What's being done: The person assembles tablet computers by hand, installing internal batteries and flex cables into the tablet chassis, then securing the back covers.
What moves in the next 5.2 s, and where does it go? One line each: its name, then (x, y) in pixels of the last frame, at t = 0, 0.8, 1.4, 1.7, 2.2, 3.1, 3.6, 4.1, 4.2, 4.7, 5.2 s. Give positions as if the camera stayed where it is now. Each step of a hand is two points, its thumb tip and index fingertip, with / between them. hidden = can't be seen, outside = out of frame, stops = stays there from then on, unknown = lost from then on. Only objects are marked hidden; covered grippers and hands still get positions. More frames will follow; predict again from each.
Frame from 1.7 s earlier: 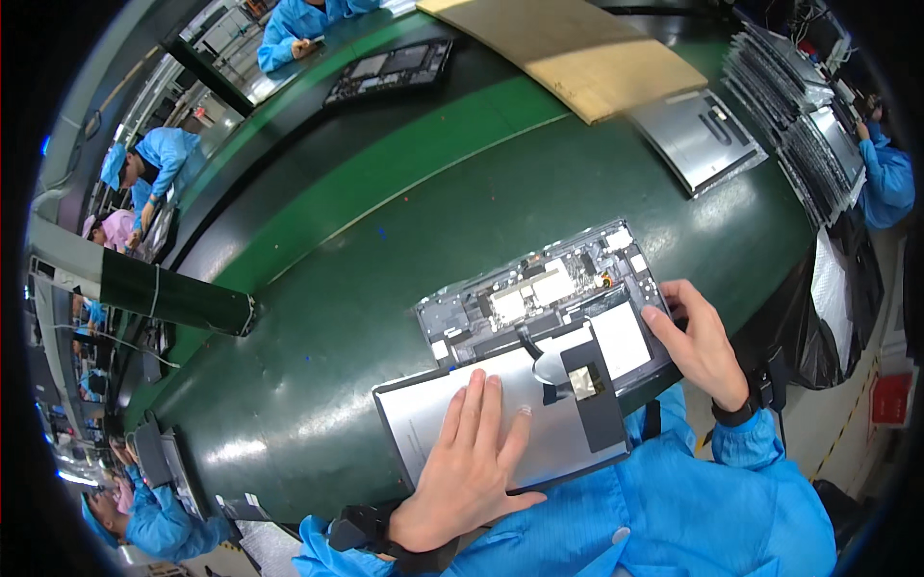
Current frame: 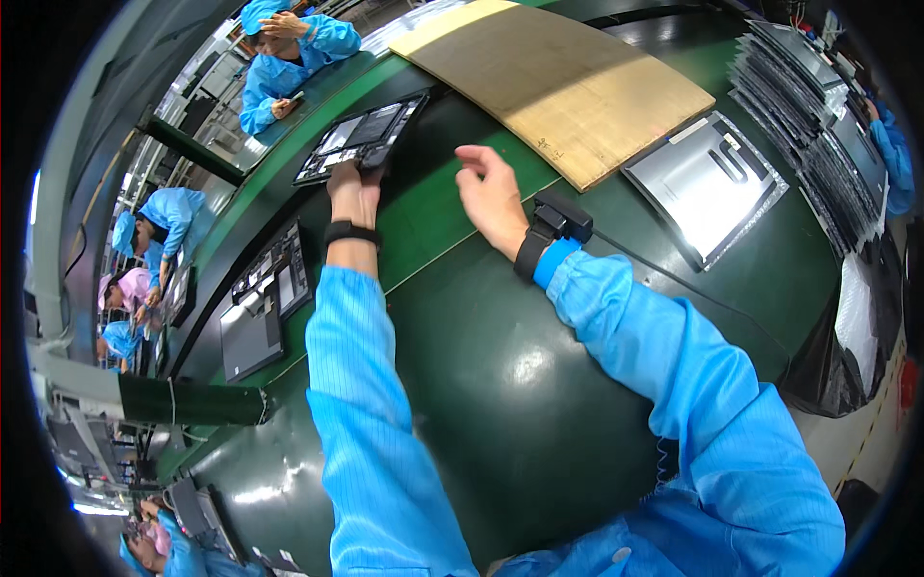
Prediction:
open tablet chassis with battery: (360, 138) (543, 487) (543, 475) (546, 479) (548, 472) (547, 472) (546, 474) (548, 464) (544, 450) (564, 451) (564, 451)
silver display panel with flex cable: (705, 188) (705, 188) (705, 188) (705, 188) (705, 188) (705, 188) (705, 188) (705, 188) (705, 188) (651, 187) (527, 271)
bubble wrap sheet: (751, 219) (751, 219) (751, 219) (751, 219) (751, 219) (751, 219) (751, 219) (751, 219) (751, 219) (751, 219) (732, 243)
left hand: (363, 151)/(363, 140) (455, 431)/(485, 404) (543, 473)/(573, 437) (539, 472)/(577, 436) (548, 469)/(585, 436) (548, 461)/(584, 431) (541, 466)/(578, 434) (421, 498)/(386, 454) (425, 501)/(386, 453) (608, 227)/(604, 226) (431, 279)/(451, 270)
right hand: (473, 166)/(474, 145) (561, 568)/(534, 570) (612, 436)/(614, 431) (602, 436)/(603, 429) (611, 437)/(617, 431) (612, 426)/(615, 420) (610, 421)/(581, 347) (643, 458)/(662, 374) (628, 439)/(642, 352) (733, 174)/(730, 160) (749, 254)/(751, 226)

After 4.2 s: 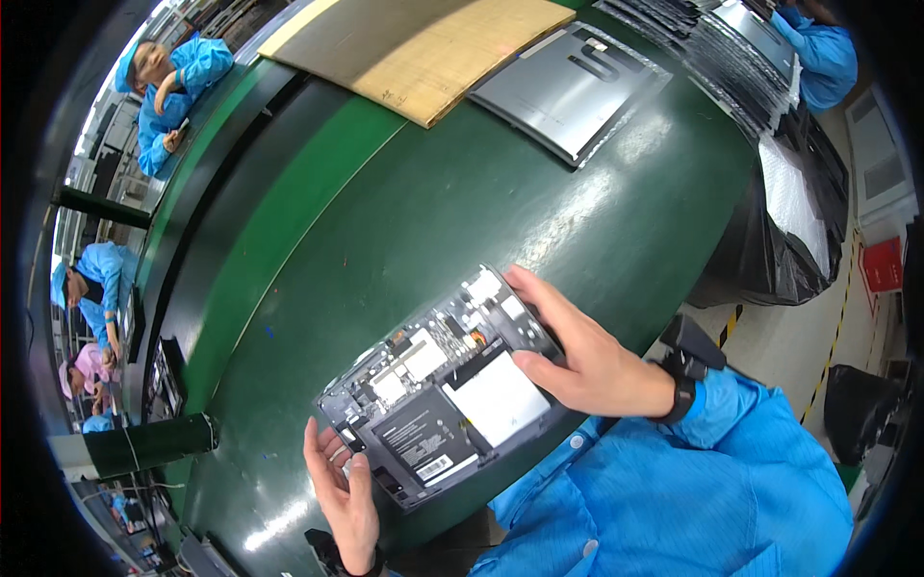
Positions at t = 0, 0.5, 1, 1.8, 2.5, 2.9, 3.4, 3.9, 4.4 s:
open tablet chassis with battery: (440, 392) (465, 391) stops
silver display panel with flex cable: (567, 91) (542, 112) (398, 221) (335, 325) (461, 411) (436, 454) (428, 466) (412, 481) (408, 500)
bubble wrap sheet: (630, 114) (630, 114) (611, 139) (791, 188) hidden hidden hidden hidden hidden
left hand: (353, 461)/(311, 422) (452, 157)/(462, 158) (291, 249)/(316, 237) (252, 390)/(269, 367) (330, 472)/(340, 442) (356, 481)/(326, 449) (476, 484)/(474, 450) (492, 476)/(495, 446) (438, 447)/(448, 460)
right hand: (522, 370)/(517, 275) (626, 83)/(622, 70) (650, 157)/(646, 128) (734, 162)/(744, 154) (625, 408)/(585, 397) (547, 450)/(528, 454) (541, 451)/(526, 455) (486, 432)/(483, 408) (499, 421)/(462, 414)

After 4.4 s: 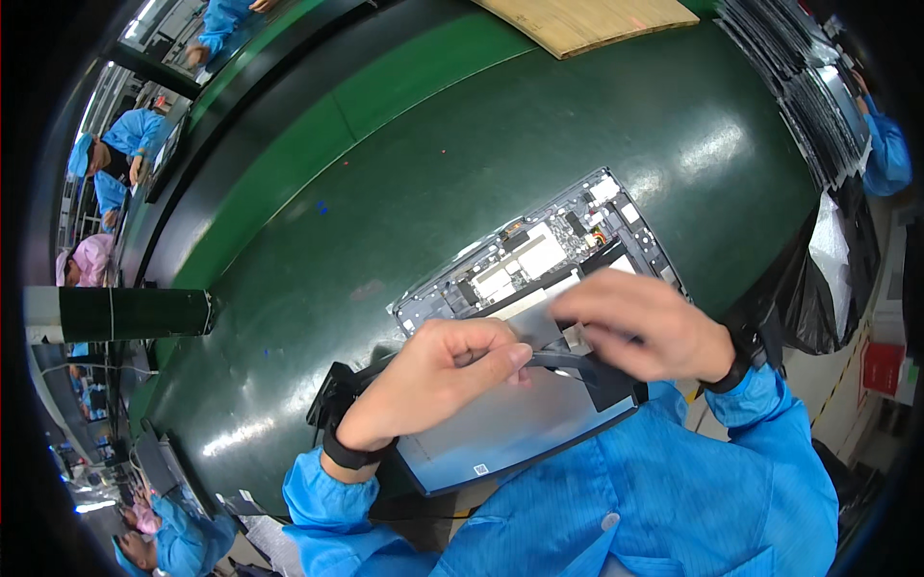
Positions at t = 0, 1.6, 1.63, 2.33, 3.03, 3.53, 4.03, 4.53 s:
left hand: (521, 355)/(521, 376) (486, 317)/(491, 299) (486, 316)/(491, 298) (496, 353)/(509, 311) (491, 359)/(504, 317) unknown
right hand: (591, 342)/(561, 321) (545, 346)/(531, 319) (544, 345)/(531, 319) (546, 336)/(534, 311) (547, 345)/(534, 317) (550, 348)/(533, 315) (546, 343)/(528, 314) (545, 342)/(523, 311)

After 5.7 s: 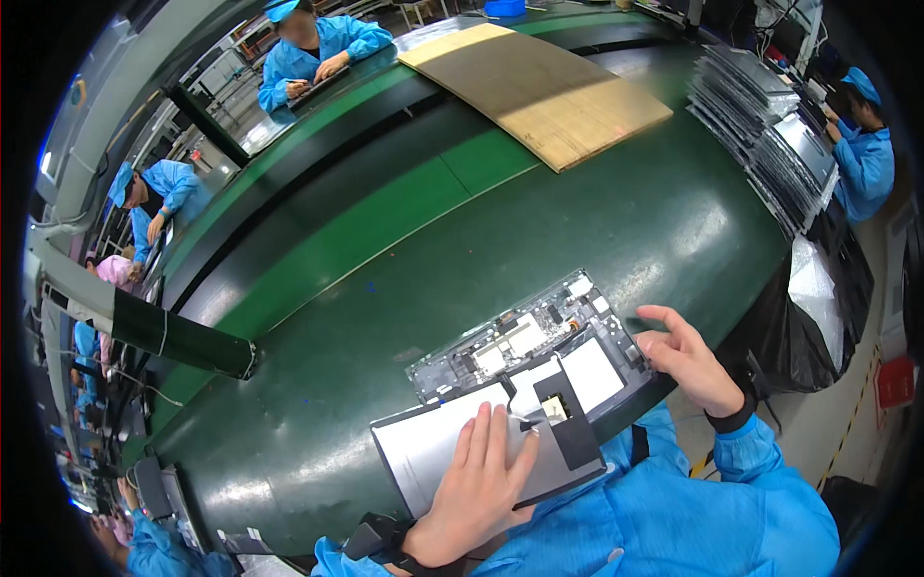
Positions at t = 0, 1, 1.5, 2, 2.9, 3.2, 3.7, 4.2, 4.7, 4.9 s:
open tablet chassis with battery: (531, 361) (346, 198) (248, 270) stops
silver display panel with flex cable: (488, 444) (303, 238) (251, 250) stops
stack of bubble-wrapped display panels: (791, 173) (791, 173) (791, 173) (776, 174) (778, 190) (772, 189) (725, 189) (689, 188) (681, 155) (692, 160)
silver display panel with flex cable: (801, 151) (801, 151) (801, 151) (789, 155) (789, 178) (784, 177) (735, 172) (699, 172) (688, 134) (696, 139)
left hand: (533, 506)/(534, 440) (311, 281)/(316, 258) (702, 172)/(690, 191) (782, 155)/(765, 182) (747, 164)/(747, 217) (735, 164)/(745, 217) (678, 167)/(685, 226) (622, 177)/(649, 224) (613, 137)/(624, 194) (622, 137)/(602, 160)
right hand: (645, 344)/(637, 316) (372, 175)/(384, 160) (862, 182)/(852, 184) (818, 153)/(802, 171) (822, 166)/(806, 186) (820, 168)/(804, 186) (798, 170)/(778, 185) (769, 160)/(748, 176) (754, 121)/(739, 144) (781, 174)/(765, 181)

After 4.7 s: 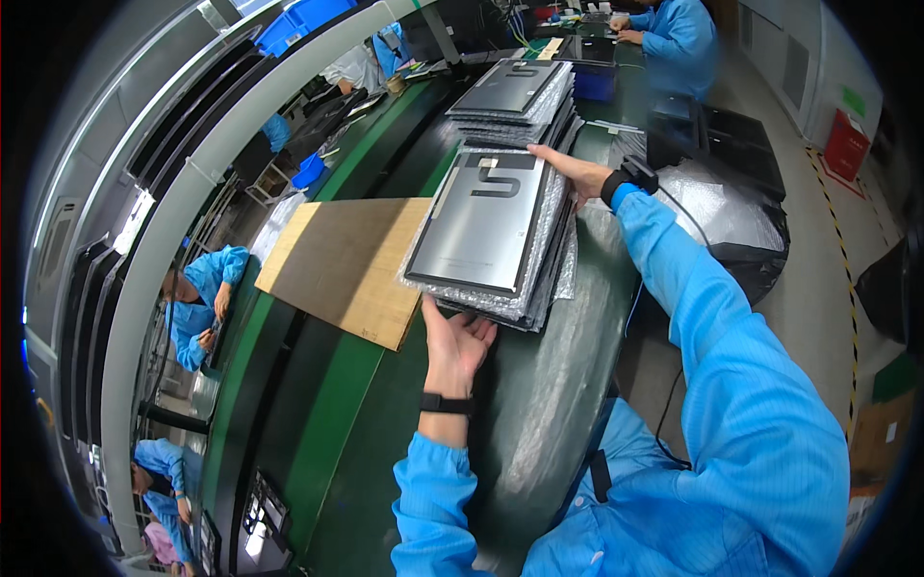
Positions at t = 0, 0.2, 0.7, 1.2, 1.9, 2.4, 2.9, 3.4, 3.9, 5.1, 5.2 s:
open tablet chassis with battery: hidden hidden hidden (79, 359) (59, 386) (463, 501) (485, 483) (478, 482) (467, 485) (476, 485) (477, 486)
silver display panel with flex cable: (478, 221) (485, 222) (484, 205) (494, 202) stops
left hand: (415, 293)/(468, 309) (413, 300)/(429, 303) (430, 264)/(430, 266) unknown
right hand: (528, 145)/(541, 162) (587, 168)/(585, 175) (547, 216)/(550, 208) (379, 276)/(359, 205) (59, 262)/(69, 275) (514, 542)/(502, 539) (669, 445)/(664, 438) (666, 281)/(671, 296) (482, 433)/(472, 425) (478, 426)/(481, 422) (479, 426)/(481, 423)

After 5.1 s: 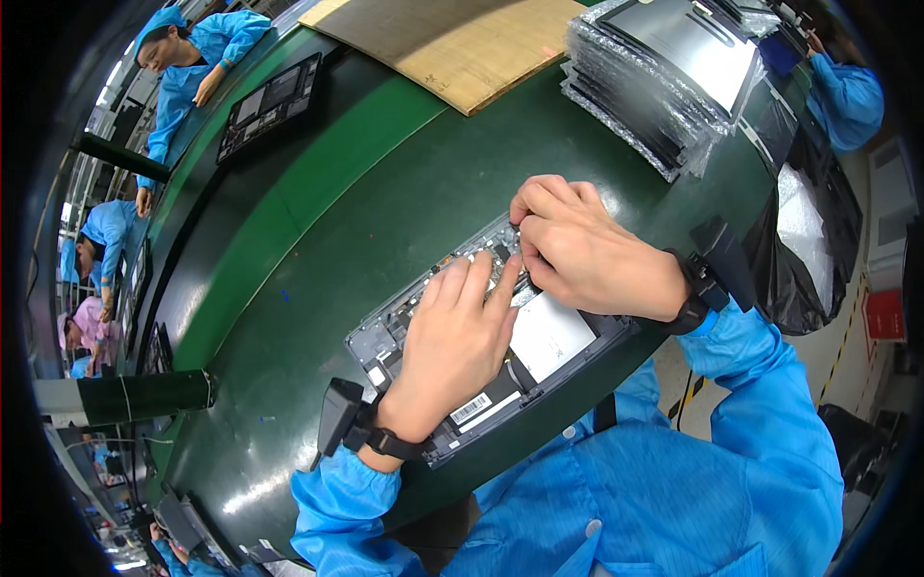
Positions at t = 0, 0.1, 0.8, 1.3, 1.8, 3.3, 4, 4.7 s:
open tablet chassis with battery: (491, 339) (492, 340) (491, 341) (492, 338) (485, 337) (642, 386) stops
silver display panel with flex cable: (686, 46) (686, 46) (686, 46) (686, 46) (686, 46) (634, 38) (515, 257) (466, 306)
bubble wrap sheet: hidden hidden hidden hidden hidden (679, 108) (795, 207) (770, 188)
left hand: (505, 313)/(516, 263) (504, 315)/(514, 266) (495, 311)/(520, 270) (496, 308)/(519, 268) (493, 313)/(518, 270) (612, 34)/(605, 45) (362, 322)/(374, 307) (323, 395)/(337, 354)
right hand: (538, 258)/(545, 255) (539, 259)/(546, 255) (539, 256)/(541, 248) (536, 257)/(531, 239) (542, 264)/(500, 197) (721, 40)/(723, 35) (794, 219)/(801, 214) (737, 178)/(735, 174)

